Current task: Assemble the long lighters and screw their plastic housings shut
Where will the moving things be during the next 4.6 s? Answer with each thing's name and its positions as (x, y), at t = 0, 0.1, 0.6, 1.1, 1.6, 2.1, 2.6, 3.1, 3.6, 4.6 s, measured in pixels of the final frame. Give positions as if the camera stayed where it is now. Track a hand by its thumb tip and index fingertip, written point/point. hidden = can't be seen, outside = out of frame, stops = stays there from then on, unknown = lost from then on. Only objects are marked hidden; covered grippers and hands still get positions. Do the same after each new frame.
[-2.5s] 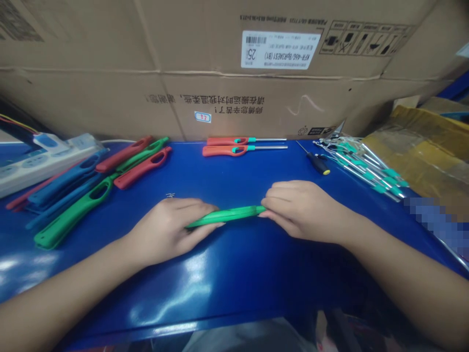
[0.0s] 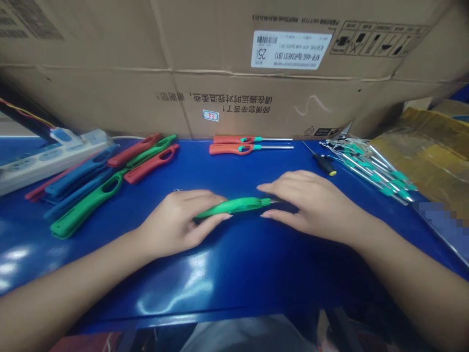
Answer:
green long lighter: (245, 204) (241, 200) (239, 196) (243, 200) (244, 207) (245, 216) (252, 206) (256, 208) (256, 209) (276, 240)
black and yellow screwdriver: (322, 162) (322, 162) (322, 162) (322, 162) (322, 162) (322, 162) (322, 162) (322, 162) (322, 162) (320, 151)
left hand: (227, 217)/(231, 209) (224, 212)/(227, 205) (222, 209)/(223, 202) (221, 214)/(227, 205) (228, 222)/(232, 213) (227, 227)/(232, 215) (227, 219)/(232, 203) (227, 223)/(228, 208) (226, 221)/(228, 208) (225, 221)/(240, 222)
right hand: (267, 212)/(261, 192) (278, 206)/(273, 183) (285, 194)/(277, 195) (274, 201)/(270, 196) (270, 209)/(264, 205) (265, 216)/(261, 218) (276, 205)/(278, 201) (279, 206)/(283, 205) (281, 207)/(283, 205) (314, 153)/(313, 149)

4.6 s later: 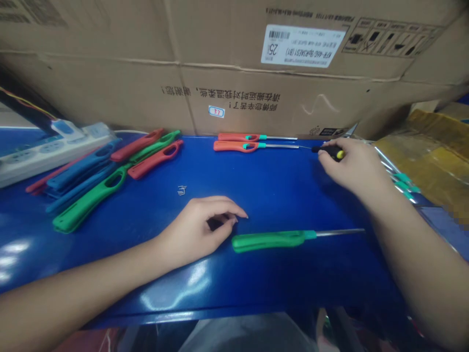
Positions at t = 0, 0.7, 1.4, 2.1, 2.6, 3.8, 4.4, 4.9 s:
green long lighter: (283, 239) (274, 218) (265, 204) (267, 207) (269, 207) (262, 217) stops
black and yellow screwdriver: (326, 151) (310, 165) (292, 178) (286, 194) (244, 173) (179, 178) (179, 179) (190, 173)
left hand: (231, 219)/(247, 220) (243, 230)/(254, 214) (241, 199)/(244, 197) (241, 196)/(238, 222) (239, 228)/(238, 208) (247, 234)/(251, 216) stops
right hand: (321, 153)/(319, 149) (300, 167)/(294, 160) (282, 186)/(278, 177) (273, 208)/(270, 193) (262, 159)/(253, 169) (205, 157)/(210, 173) (199, 163)/(204, 176) (212, 155)/(212, 170)

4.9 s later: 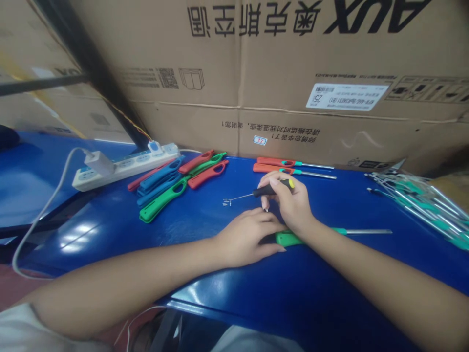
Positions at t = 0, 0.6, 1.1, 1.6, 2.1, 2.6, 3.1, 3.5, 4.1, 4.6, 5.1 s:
black and yellow screwdriver: (265, 191) (270, 187) (273, 184) (275, 183) (276, 183) (279, 181) (278, 181) (279, 180) (282, 179) (292, 165) (333, 189)
small metal screw: hidden hidden hidden hidden hidden (238, 185) (240, 186) (243, 188) (246, 189) (272, 214) (302, 228)
left hand: (286, 252)/(288, 233) (246, 194)/(241, 186) (236, 197)/(242, 183) (228, 198)/(232, 192) (234, 201)/(233, 197) (242, 185)/(235, 186) (245, 184)/(237, 185) (240, 180)/(239, 180) (249, 194)/(244, 193) (275, 223)/(271, 222) (292, 255)/(293, 212)
right hand: (269, 177)/(264, 188) (278, 173)/(271, 184) (284, 170)/(276, 181) (285, 168)/(277, 180) (286, 167)/(278, 180) (289, 167)/(281, 178) (289, 165)/(280, 177) (290, 164)/(281, 177) (293, 165)/(284, 176) (276, 171)/(285, 141) (308, 200)/(326, 166)

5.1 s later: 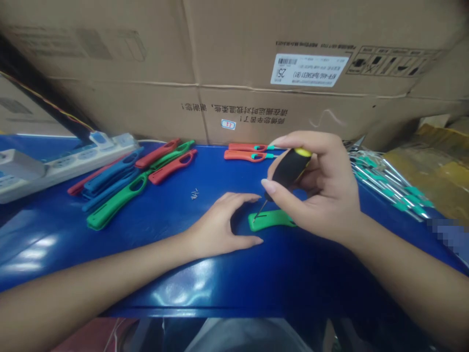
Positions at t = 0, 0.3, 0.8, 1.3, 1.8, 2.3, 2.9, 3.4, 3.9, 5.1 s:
green long lighter: (284, 218) (290, 221) (286, 220) (289, 219) (285, 219) (292, 219) (292, 219) (291, 221) (297, 219) (293, 221)
black and yellow screwdriver: (284, 174) (305, 186) (300, 196) (301, 190) (293, 191) (288, 186) (288, 187) (297, 196) (296, 199) (302, 195)
left hand: (260, 242)/(261, 199) (269, 235)/(278, 217) stops
right hand: (264, 188)/(274, 150) (283, 196)/(304, 159) (282, 202)/(291, 176) (284, 196)/(296, 166) (279, 206)/(283, 167) (285, 195)/(277, 164) (291, 192)/(279, 162) (286, 196)/(283, 174) (304, 193)/(283, 174) (285, 202)/(280, 174)

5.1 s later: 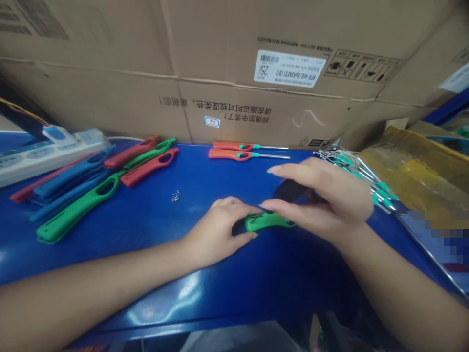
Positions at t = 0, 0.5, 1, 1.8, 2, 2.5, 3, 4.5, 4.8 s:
green long lighter: (277, 220) (276, 218) (278, 218) (278, 219) (266, 220) (277, 217) stops
black and yellow screwdriver: (284, 193) (270, 191) (287, 191) (280, 192) (307, 196) (301, 194) (291, 189) (280, 195) (279, 193)
right hand: (268, 201)/(261, 171) (280, 197)/(254, 173) (267, 197)/(267, 178) (276, 199)/(256, 170) (268, 208)/(261, 181) (282, 200)/(253, 178) (279, 197)/(262, 169) (278, 203)/(257, 175) (276, 200)/(255, 165)

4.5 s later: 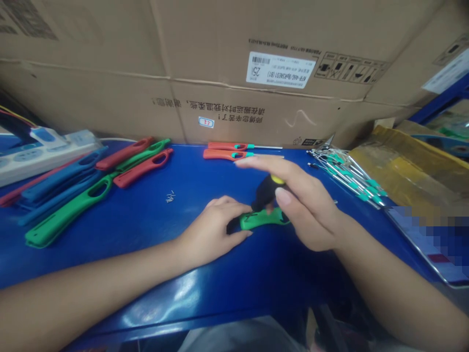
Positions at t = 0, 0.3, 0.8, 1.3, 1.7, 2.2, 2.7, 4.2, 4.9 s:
green long lighter: (274, 216) (273, 216) (261, 221) (279, 214) (278, 215) (274, 212) (259, 201) (264, 188) (306, 160)
black and yellow screwdriver: (266, 192) (265, 190) (278, 198) (312, 143) (312, 166) (304, 171) stops
left hand: (251, 232)/(257, 217) (250, 232)/(257, 218) (251, 232)/(257, 217) (251, 233)/(258, 213) (249, 231)/(258, 213) (246, 224)/(255, 208) (243, 210)/(248, 191) (230, 183)/(236, 176) (232, 187)/(237, 181)
right hand: (269, 201)/(247, 174) (267, 198)/(245, 165) (257, 207)/(248, 180) (308, 134)/(311, 123) (310, 173)/(302, 170) (295, 181)/(291, 177) (251, 211)/(254, 205) (260, 197)/(255, 185) (298, 161)/(301, 155)

